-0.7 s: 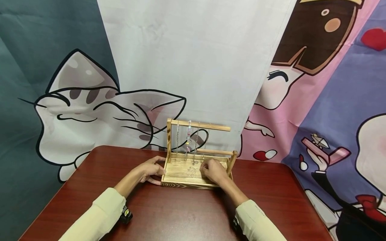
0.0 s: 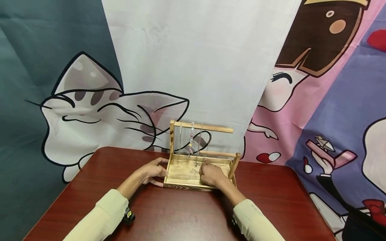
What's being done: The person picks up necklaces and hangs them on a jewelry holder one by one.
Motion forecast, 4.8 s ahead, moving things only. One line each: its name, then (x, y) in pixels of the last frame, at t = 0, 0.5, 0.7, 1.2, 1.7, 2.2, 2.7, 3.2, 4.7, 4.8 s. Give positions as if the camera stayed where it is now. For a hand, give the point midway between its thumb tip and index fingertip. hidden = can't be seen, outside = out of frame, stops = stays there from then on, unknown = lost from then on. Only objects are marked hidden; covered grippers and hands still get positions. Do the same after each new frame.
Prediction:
thin silver chain necklace: (195, 173) (195, 173) (195, 173) (195, 173) (196, 172) (198, 171) (200, 169) (203, 167) (230, 140) (231, 139)
right hand: (202, 176) (203, 174) (203, 173) (204, 170) (205, 172) (204, 170) (207, 161) (211, 157) (234, 123) (236, 121)

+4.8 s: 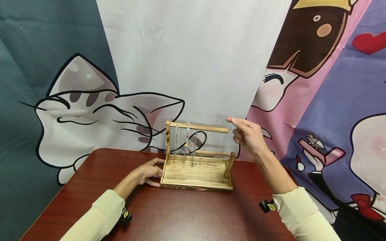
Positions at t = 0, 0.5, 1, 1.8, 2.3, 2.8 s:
thin silver chain necklace: (226, 139) (231, 129) (234, 123) (226, 133) (220, 137) (214, 142)
right hand: (230, 120) (239, 109) (242, 102) (229, 114) (221, 119) (216, 127)

